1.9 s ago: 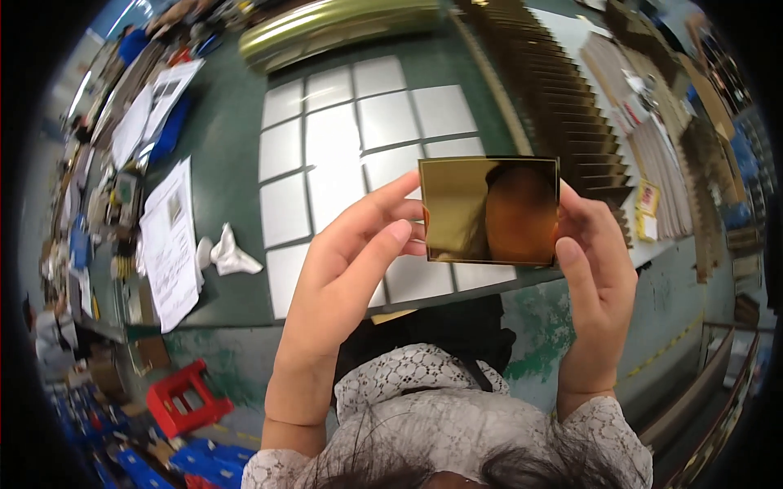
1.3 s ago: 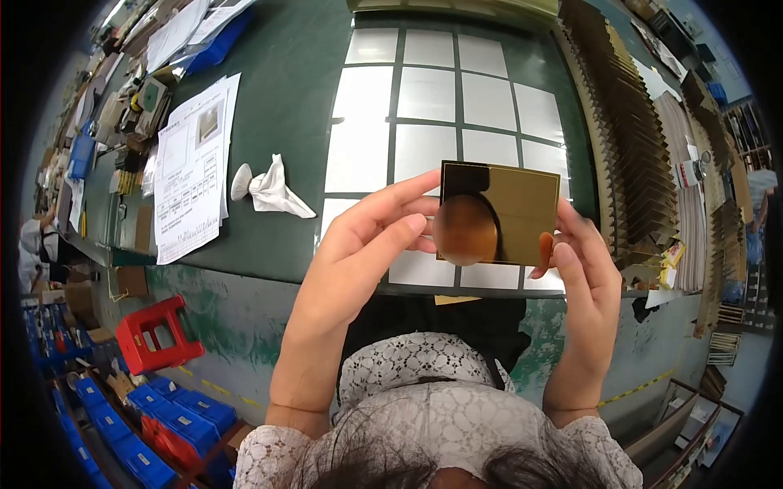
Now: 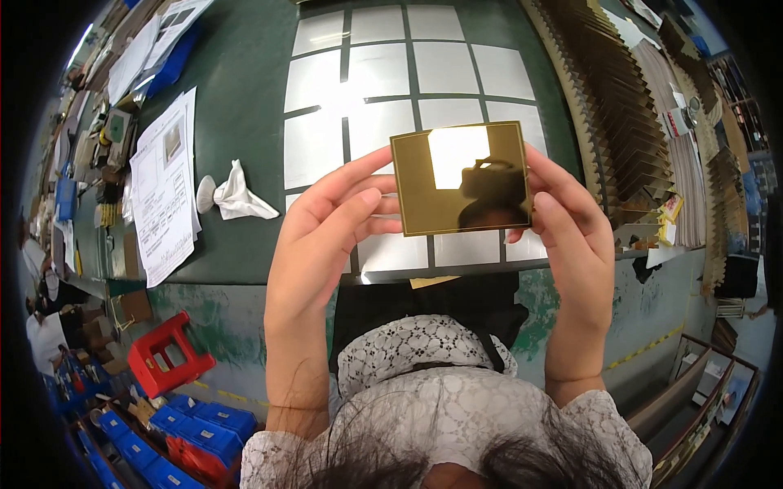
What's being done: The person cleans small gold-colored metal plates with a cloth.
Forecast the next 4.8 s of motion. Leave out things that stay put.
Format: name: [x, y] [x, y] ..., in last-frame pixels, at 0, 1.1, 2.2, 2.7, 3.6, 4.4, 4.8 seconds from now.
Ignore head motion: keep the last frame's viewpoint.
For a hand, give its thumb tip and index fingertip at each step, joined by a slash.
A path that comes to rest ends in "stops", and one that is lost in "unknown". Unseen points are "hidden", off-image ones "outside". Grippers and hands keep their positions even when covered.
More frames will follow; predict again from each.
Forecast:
gold mirror-finish metal plate: [461, 178] [450, 186] [626, 250] [630, 260] [633, 258] [617, 244] [617, 244]
gold mirror-finish metal plate: hidden hidden hidden hidden hidden [651, 178] [654, 195]
left hand: [372, 191]/[389, 151] [390, 194]/[394, 177] [596, 217]/[614, 204] [598, 226]/[617, 212] [596, 225]/[610, 211] [604, 194]/[612, 175] [633, 217]/[634, 192]
right hand: [546, 196]/[524, 149] [581, 229]/[590, 176] [648, 277]/[635, 256] [650, 281]/[636, 259] [656, 286]/[641, 258] [679, 230]/[682, 211] [660, 224]/[660, 208]

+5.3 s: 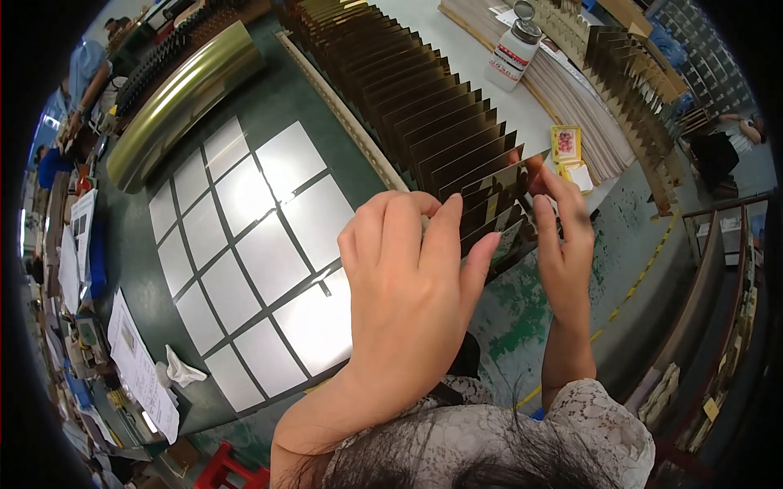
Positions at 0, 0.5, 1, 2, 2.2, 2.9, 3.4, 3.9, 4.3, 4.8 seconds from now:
gold mirror-finish metal plate: [495, 193] [311, 208] [228, 335] [235, 327] [235, 328] [288, 306] [333, 233] [407, 233] [458, 238] [461, 239]
left hand: [477, 244]/[459, 202] [240, 296]/[209, 205] [207, 353]/[203, 311] [212, 346]/[214, 310] [211, 345]/[210, 309] [263, 343]/[245, 306] [303, 290]/[292, 268] [357, 277]/[359, 260] [406, 284]/[419, 259] [410, 284]/[421, 258]
right hand: [548, 197]/[544, 167] [489, 226]/[476, 141] [315, 323]/[274, 286] [309, 315]/[272, 278] [313, 320]/[280, 280] [394, 291]/[365, 226] [474, 247]/[469, 218] [476, 267]/[481, 239] [504, 291]/[495, 255] [502, 288]/[491, 250]

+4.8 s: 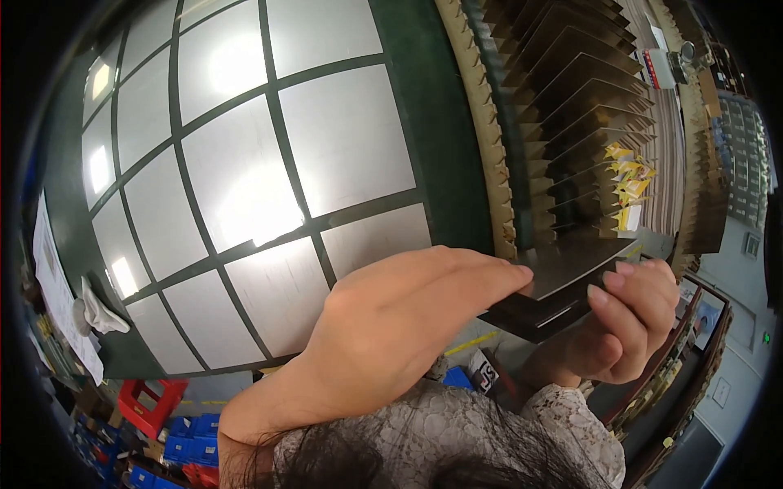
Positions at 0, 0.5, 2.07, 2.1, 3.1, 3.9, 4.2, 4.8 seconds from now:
gold mirror-finish metal plate: [573, 269] [602, 251] stops
gold mirror-finish metal plate: hidden hidden [451, 322] [380, 337] [209, 297] [216, 299] [230, 302] [221, 323]
left hand: [475, 291]/[513, 268] [512, 256]/[535, 211] [216, 466]/[90, 323] [187, 434]/[115, 303] [137, 367]/[120, 299] [135, 334]/[141, 272] [130, 332]/[148, 288] [141, 326]/[167, 304]
right hand: [600, 356]/[590, 293] [669, 251]/[669, 218] [619, 394]/[694, 304] [581, 415]/[660, 329] [337, 374]/[286, 272] [351, 375]/[279, 297] [354, 335]/[297, 249] [322, 345]/[264, 269]

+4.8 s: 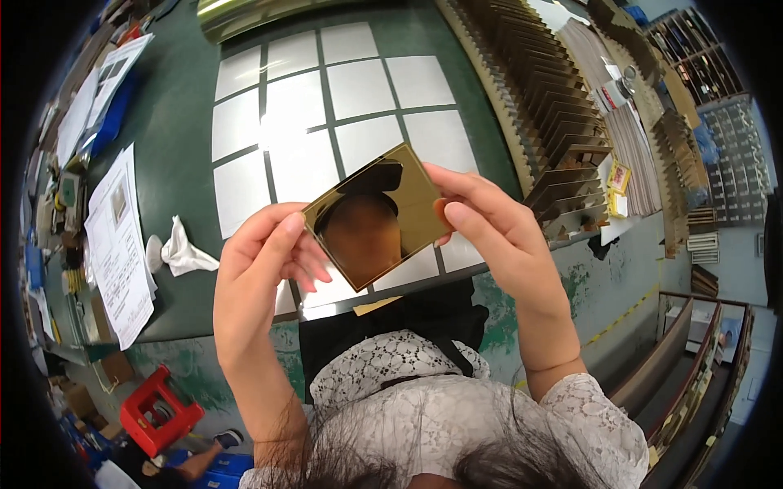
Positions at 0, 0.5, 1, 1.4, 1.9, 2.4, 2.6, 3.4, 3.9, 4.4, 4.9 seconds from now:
gold mirror-finish metal plate: [373, 216] [419, 160] [522, 152] [558, 184] [568, 184] [560, 174] [560, 174] hidden hidden hidden hidden
gold mirror-finish metal plate: hidden hidden hidden hidden hidden hidden hidden [593, 155] [631, 107] [443, 181] [413, 180]
left hand: [291, 215]/[315, 212] [339, 168]/[352, 159] [452, 151]/[464, 147] [485, 196]/[516, 175] [524, 205]/[537, 185] [521, 199]/[529, 168] [537, 167]/[541, 137] [590, 173]/[579, 145] [603, 141]/[610, 61] [353, 208]/[364, 152] [328, 206]/[340, 159]
right hand: [454, 210]/[425, 171] [595, 193]/[591, 168] [594, 205]/[582, 188] [612, 230]/[589, 212] [614, 233]/[590, 211] [587, 212]/[581, 182] [616, 183]/[617, 165] [615, 180]/[613, 161] [651, 169]/[660, 132] [532, 209]/[525, 153] [511, 201]/[493, 152]

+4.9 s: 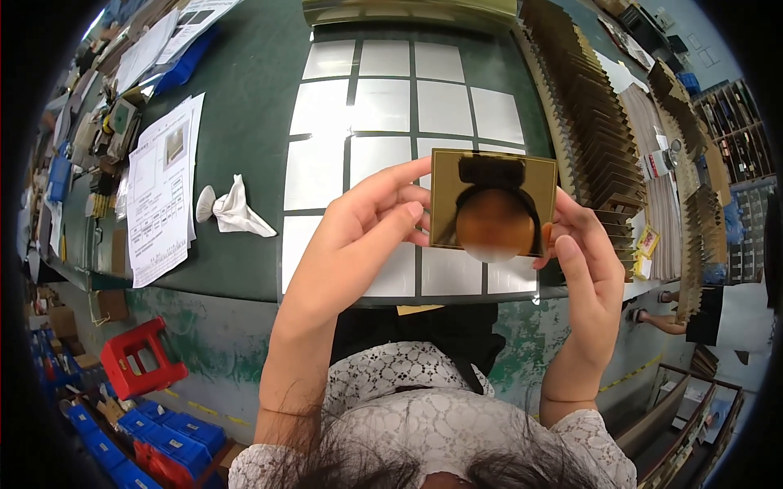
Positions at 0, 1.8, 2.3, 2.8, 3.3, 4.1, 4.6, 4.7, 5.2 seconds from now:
gold mirror-finish metal plate: [492, 202] [458, 202] [444, 220] [437, 201] [546, 172] [609, 230] [604, 216] [604, 216] hidden
left hand: [415, 206]/[430, 167] [383, 204]/[397, 169] [365, 187]/[388, 191] [351, 178]/[370, 183] [498, 138]/[505, 143] [567, 216]/[579, 209] [569, 223]/[577, 207] [576, 210]/[581, 194] [604, 192]/[596, 188]

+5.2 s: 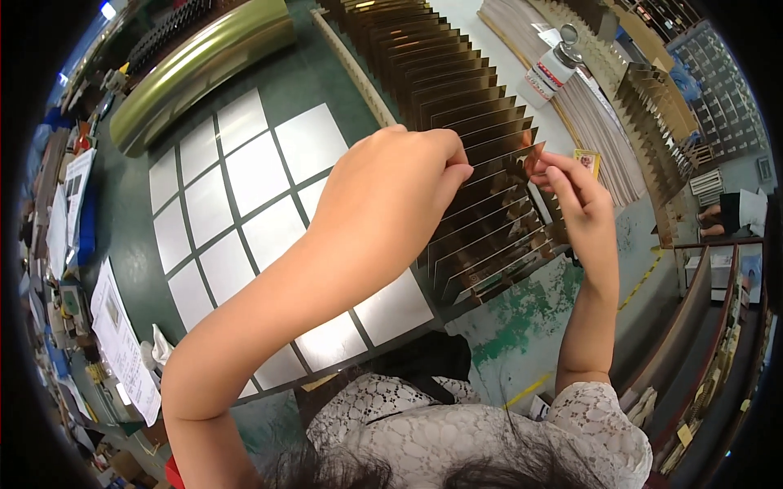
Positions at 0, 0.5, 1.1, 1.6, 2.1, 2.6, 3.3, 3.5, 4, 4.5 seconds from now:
gold mirror-finish metal plate: [502, 169] [539, 139] [334, 269] [275, 289] [264, 286] [252, 294] [243, 297] [242, 305] [270, 324] [266, 321]
left hand: [455, 170]/[446, 168] [495, 133]/[480, 132] [206, 217]/[231, 221] [178, 266]/[204, 265] [181, 268]/[205, 264] [178, 275]/[199, 270] [167, 279]/[188, 275] [175, 294]/[196, 288] [255, 371]/[259, 365] [253, 371]/[258, 364]
right hand: [556, 170]/[543, 156] [584, 163]/[579, 136] [482, 285]/[452, 200] [397, 293]/[356, 222] [364, 287]/[331, 227] [338, 296]/[304, 235] [331, 294]/[296, 237] [325, 302]/[292, 240] [312, 280]/[288, 227] [307, 276]/[286, 221]

